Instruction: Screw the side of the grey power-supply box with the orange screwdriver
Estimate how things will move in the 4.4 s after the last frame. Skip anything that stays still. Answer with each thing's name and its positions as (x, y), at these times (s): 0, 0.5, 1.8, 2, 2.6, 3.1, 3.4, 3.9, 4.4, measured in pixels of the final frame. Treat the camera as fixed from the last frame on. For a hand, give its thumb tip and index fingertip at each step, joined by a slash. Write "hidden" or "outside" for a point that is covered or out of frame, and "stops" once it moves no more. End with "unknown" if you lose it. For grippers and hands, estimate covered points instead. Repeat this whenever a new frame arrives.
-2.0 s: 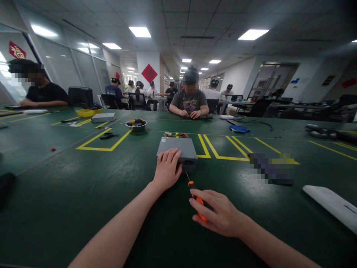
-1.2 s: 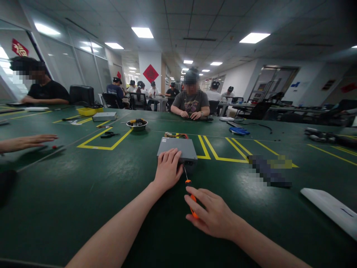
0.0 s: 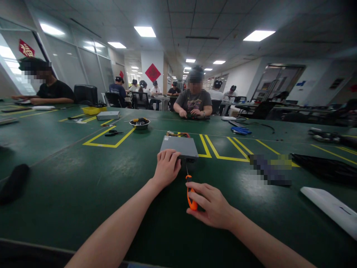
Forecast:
orange and black screwdriver: (190, 188) (193, 188) (190, 189) (190, 190) (188, 190) (189, 188) (197, 187) (209, 187) (208, 186)
right hand: (190, 211)/(188, 196) (192, 212)/(192, 196) (191, 210)/(189, 196) (189, 215)/(188, 195) (189, 213)/(182, 197) (191, 207)/(183, 195) (192, 200)/(193, 191) (207, 194)/(206, 194) (205, 194)/(202, 190)

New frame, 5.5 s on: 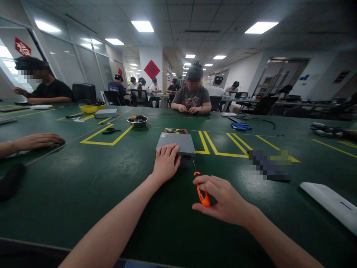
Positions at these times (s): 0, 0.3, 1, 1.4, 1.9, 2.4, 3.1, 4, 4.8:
orange and black screwdriver: (200, 184) (197, 184) (197, 186) (195, 186) (197, 185) (195, 187) stops
right hand: (195, 209)/(198, 194) (198, 208)/(190, 195) (193, 215)/(195, 198) (194, 211)/(194, 198) (194, 209)/(194, 196) (192, 212)/(193, 199) (192, 213)/(185, 195) (192, 211)/(188, 194) (194, 211)/(189, 197)

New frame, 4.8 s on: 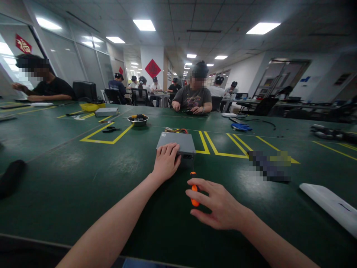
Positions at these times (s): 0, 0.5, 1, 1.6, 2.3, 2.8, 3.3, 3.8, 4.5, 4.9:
orange and black screwdriver: (194, 185) (198, 184) (190, 185) (184, 186) (184, 185) (186, 184) (185, 185) (183, 186) (182, 187) (187, 185)
right hand: (193, 210)/(188, 196) (197, 204)/(192, 189) (191, 207)/(184, 193) (184, 211)/(178, 192) (184, 208)/(182, 197) (185, 206)/(184, 198) (183, 208)/(183, 198) (182, 209)/(183, 200) (182, 210)/(176, 195) (182, 212)/(186, 195)

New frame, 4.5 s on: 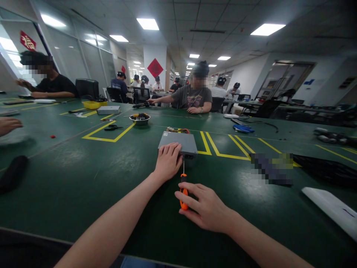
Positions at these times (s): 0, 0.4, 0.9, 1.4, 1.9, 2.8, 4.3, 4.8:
orange and black screwdriver: (184, 187) (189, 185) (190, 185) (186, 185) (186, 186) (189, 186) (197, 187) (196, 186)
right hand: (183, 210)/(177, 195) (183, 213)/(188, 196) (186, 204)/(189, 194) (184, 210)/(183, 193) (183, 211)/(184, 195) (184, 213)/(184, 191) (194, 210)/(197, 194) (193, 212)/(189, 190)

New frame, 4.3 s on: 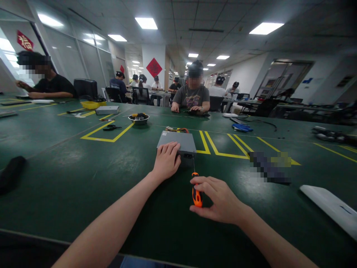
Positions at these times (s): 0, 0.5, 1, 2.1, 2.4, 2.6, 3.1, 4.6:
orange and black screwdriver: (196, 185) (194, 185) (196, 183) (197, 182) (197, 183) (194, 184) (197, 182) (189, 183)
right hand: (193, 209)/(195, 193) (191, 210)/(187, 189) (195, 207)/(191, 188) (198, 204)/(190, 186) (195, 202)/(197, 189) (189, 207)/(185, 191) (195, 202)/(196, 191) (189, 203)/(186, 189)

